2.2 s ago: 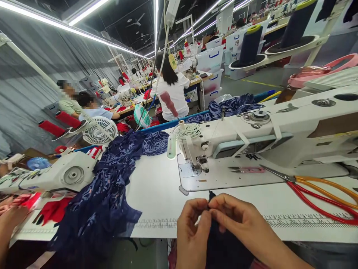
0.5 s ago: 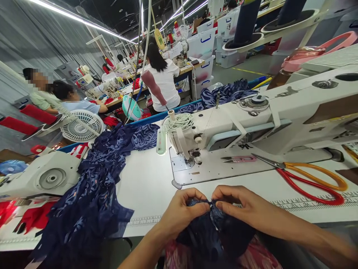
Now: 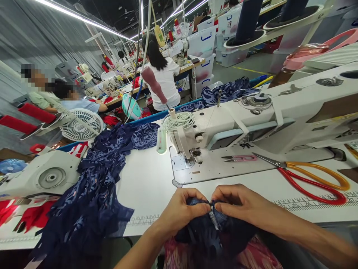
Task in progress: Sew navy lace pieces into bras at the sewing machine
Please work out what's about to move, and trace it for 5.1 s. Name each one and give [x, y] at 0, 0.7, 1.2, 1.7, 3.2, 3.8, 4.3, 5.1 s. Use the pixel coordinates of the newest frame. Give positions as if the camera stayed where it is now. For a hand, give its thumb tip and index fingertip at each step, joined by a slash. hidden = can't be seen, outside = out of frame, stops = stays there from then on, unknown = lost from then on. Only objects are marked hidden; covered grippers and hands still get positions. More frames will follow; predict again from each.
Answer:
navy lace bra cup piece: [200, 233] [202, 239] [202, 235] [202, 234] [182, 215] [194, 211] [196, 219] [199, 221]
left hand: [215, 206]/[207, 207] [219, 212]/[212, 209] [216, 204]/[208, 205] [215, 204]/[207, 205] [193, 181]/[194, 181] [192, 197]/[189, 196] [196, 199]/[194, 190] [197, 189]/[196, 194]
right hand: [213, 205]/[218, 211] [215, 208]/[223, 215] [217, 202]/[221, 210] [216, 202]/[220, 209] [210, 216]/[196, 210] [206, 189]/[208, 196] [204, 194]/[210, 204] [226, 178]/[217, 177]

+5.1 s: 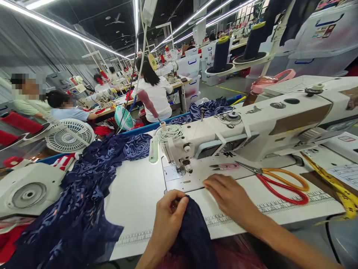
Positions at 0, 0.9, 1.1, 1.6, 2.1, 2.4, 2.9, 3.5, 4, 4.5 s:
navy lace bra cup piece: [189, 230] [186, 229] [191, 232] [193, 236] [197, 232] [198, 232] [200, 232] [200, 231] stops
navy lace side panel: hidden [214, 192] [206, 181] stops
pink thread snips: [225, 167] [244, 172] [250, 173] [199, 206] [199, 204] [200, 202] stops
left hand: [187, 197]/[186, 203] [184, 196]/[182, 200] [190, 198]/[185, 203] [193, 197]/[191, 203] [193, 197]/[192, 203] stops
right hand: [212, 185]/[205, 185] [219, 185]/[221, 184] [233, 182]/[234, 177] [196, 209]/[204, 222] [196, 206]/[206, 221] [197, 203]/[201, 220] [197, 205]/[210, 219] [200, 206]/[211, 220] [199, 205]/[211, 220] [198, 201]/[209, 219]

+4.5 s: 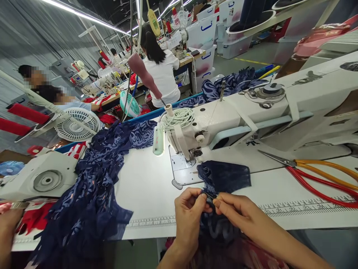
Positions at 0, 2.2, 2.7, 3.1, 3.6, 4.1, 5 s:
navy lace bra cup piece: [215, 228] [191, 225] [170, 212] [157, 204] stops
navy lace side panel: [225, 176] [225, 176] [215, 182] [207, 187] [205, 221] [199, 232] [201, 236]
pink thread snips: [216, 200] hidden hidden hidden [257, 158] stops
left hand: [208, 192]/[206, 196] [187, 201]/[188, 202] unknown

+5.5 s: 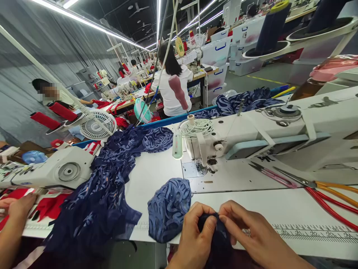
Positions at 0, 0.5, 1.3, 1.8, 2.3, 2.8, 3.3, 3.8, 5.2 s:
navy lace bra cup piece: [169, 208] [169, 208] [188, 216] [191, 218] [192, 220] [194, 222] [189, 212] [192, 209] [194, 210]
navy lace side panel: [217, 238] [194, 242] [193, 227] [194, 217] [194, 217] [195, 220] [191, 215] [193, 205] [194, 203]
left hand: [214, 215]/[215, 219] [194, 225]/[194, 231] [191, 194]/[197, 195] [198, 187]/[198, 190] [198, 185]/[197, 188] [196, 190]/[196, 192] [193, 175]/[195, 175] [194, 174]/[197, 174] [192, 169]/[196, 170]
right hand: [219, 214]/[225, 226] [203, 206]/[204, 214] [207, 188]/[205, 184] [202, 187]/[203, 191] [201, 186]/[200, 189] [201, 188]/[203, 194] [201, 176]/[201, 180] [210, 182]/[202, 180] [215, 185]/[203, 185]

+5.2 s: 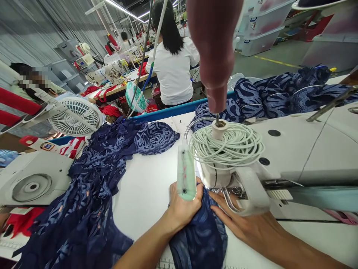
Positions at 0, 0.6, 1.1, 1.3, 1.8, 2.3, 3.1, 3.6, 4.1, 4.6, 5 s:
navy lace bra cup piece: [200, 235] [199, 234] [199, 234] [199, 235] [198, 232] [199, 232] [198, 237] outside outside outside outside
navy lace side panel: [204, 239] [204, 239] [205, 242] [205, 243] [205, 241] [205, 241] [206, 247] outside outside outside outside
left hand: [199, 184]/[203, 185] [198, 183]/[199, 182] [199, 183]/[197, 191] [197, 180]/[197, 187] [195, 181]/[196, 188] [198, 183]/[198, 190] [193, 184]/[195, 187] [209, 234]/[208, 240] outside/[232, 253] outside/[245, 261] outside/[234, 265]
right hand: [230, 208]/[213, 205] [227, 207]/[208, 196] [222, 203]/[209, 193] [222, 202]/[210, 191] [248, 192]/[234, 194] [238, 203]/[215, 198] [232, 201]/[219, 201] [219, 268]/outside outside [252, 267]/outside outside

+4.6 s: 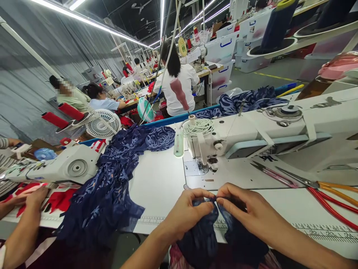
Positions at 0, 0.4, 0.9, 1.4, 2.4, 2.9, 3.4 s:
navy lace bra cup piece: [200, 233] [203, 234] [200, 236] [192, 232] [192, 236] [183, 228] [172, 219]
navy lace side panel: [243, 239] [244, 240] [244, 243] [236, 236] [231, 231] [209, 215] [188, 199]
left hand: [216, 205]/[216, 198] [216, 203]/[209, 201] [216, 207]/[210, 205] [210, 205]/[205, 203] [209, 205]/[206, 205] unknown
right hand: [217, 197]/[221, 204] [220, 199]/[222, 204] [215, 201]/[219, 209] [212, 199]/[212, 206] [212, 204]/[218, 211] unknown

